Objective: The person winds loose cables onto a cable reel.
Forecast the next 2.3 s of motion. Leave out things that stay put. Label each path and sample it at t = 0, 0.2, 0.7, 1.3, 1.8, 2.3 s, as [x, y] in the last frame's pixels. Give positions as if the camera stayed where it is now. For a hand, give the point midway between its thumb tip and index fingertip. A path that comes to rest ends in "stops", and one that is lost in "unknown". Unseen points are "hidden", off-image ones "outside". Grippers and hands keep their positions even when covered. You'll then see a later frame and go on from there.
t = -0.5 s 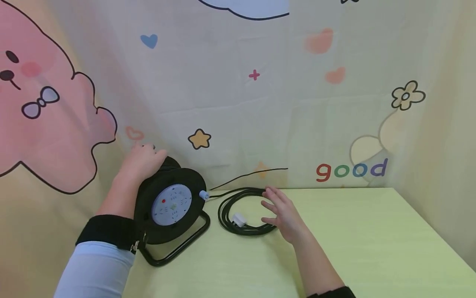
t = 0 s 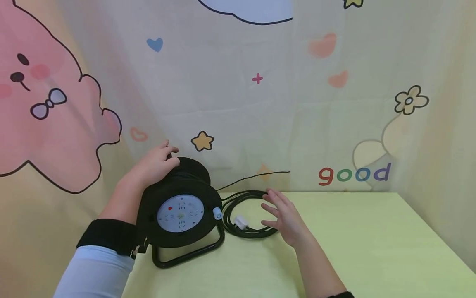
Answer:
right hand: [269, 189] [269, 188] [268, 189] [268, 183] [261, 176] [250, 190]

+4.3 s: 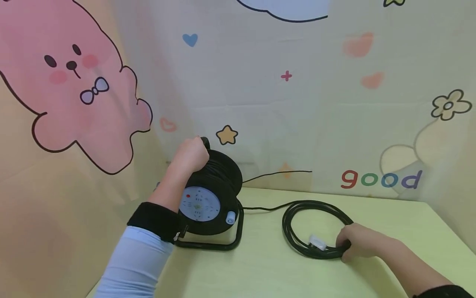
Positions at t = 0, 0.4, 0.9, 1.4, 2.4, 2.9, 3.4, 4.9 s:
coiled black cable with white plug: [318, 229] [332, 232] [336, 233] [340, 233] [340, 233] [339, 233] [339, 235] [348, 241]
left hand: [208, 146] [208, 148] [208, 147] [212, 134] [235, 212] stops
right hand: [337, 249] [353, 251] [359, 252] [342, 221] [255, 206] [251, 214] [255, 221] [320, 205]

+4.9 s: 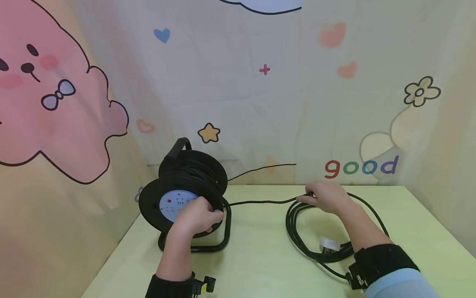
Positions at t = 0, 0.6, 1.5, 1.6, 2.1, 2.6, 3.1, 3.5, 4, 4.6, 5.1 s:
coiled black cable with white plug: [332, 231] [334, 231] [328, 227] [328, 227] [324, 226] stops
left hand: [220, 215] [222, 220] [210, 232] [207, 233] [194, 237] [179, 234] [172, 231] stops
right hand: [304, 198] [296, 197] [269, 194] [265, 194] [252, 195] [238, 197] [233, 201] [246, 201] [277, 197] [313, 196] [308, 194]

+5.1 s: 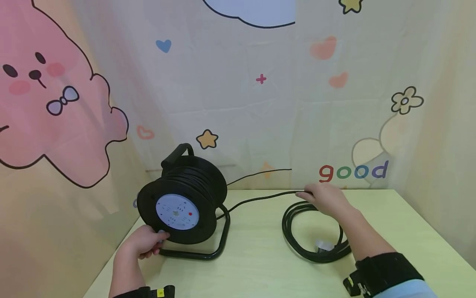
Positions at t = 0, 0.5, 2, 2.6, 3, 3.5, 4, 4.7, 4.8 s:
left hand: [173, 235] [162, 222] [170, 187] [171, 187] [171, 187] [170, 187] [171, 187] [187, 191] [191, 193]
right hand: [303, 196] [286, 192] [237, 197] [238, 201] [262, 198] [294, 195] [292, 195] [277, 201] [274, 201]

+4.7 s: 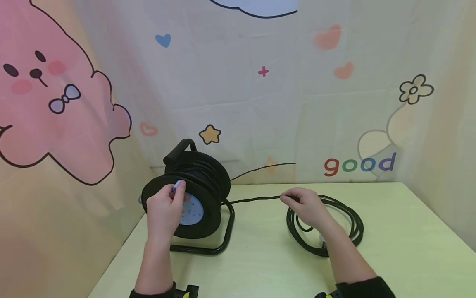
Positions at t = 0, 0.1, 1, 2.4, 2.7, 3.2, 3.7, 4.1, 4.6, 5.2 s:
left hand: [191, 187] [194, 189] [217, 217] [218, 220] [219, 219] [218, 220] [219, 224] [218, 229] [210, 236] [195, 238]
right hand: [281, 196] [278, 197] [243, 206] [291, 202] [308, 198] [313, 196] [306, 199] [296, 201] [278, 200] [260, 204]

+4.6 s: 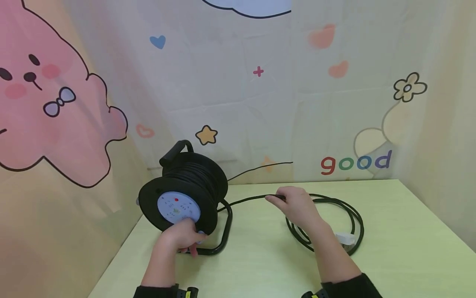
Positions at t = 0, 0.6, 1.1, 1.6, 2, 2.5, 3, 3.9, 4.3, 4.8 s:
coiled black cable with white plug: [324, 224] [320, 225] [324, 226] [325, 226] [324, 226] [323, 226] [323, 226] [325, 227] [333, 229] [340, 232]
left hand: [208, 236] [193, 238] [183, 236] stops
right hand: [275, 200] [257, 204] [246, 207] [271, 202] [297, 198] [307, 200] [305, 197] [317, 186] [318, 191] [315, 199]

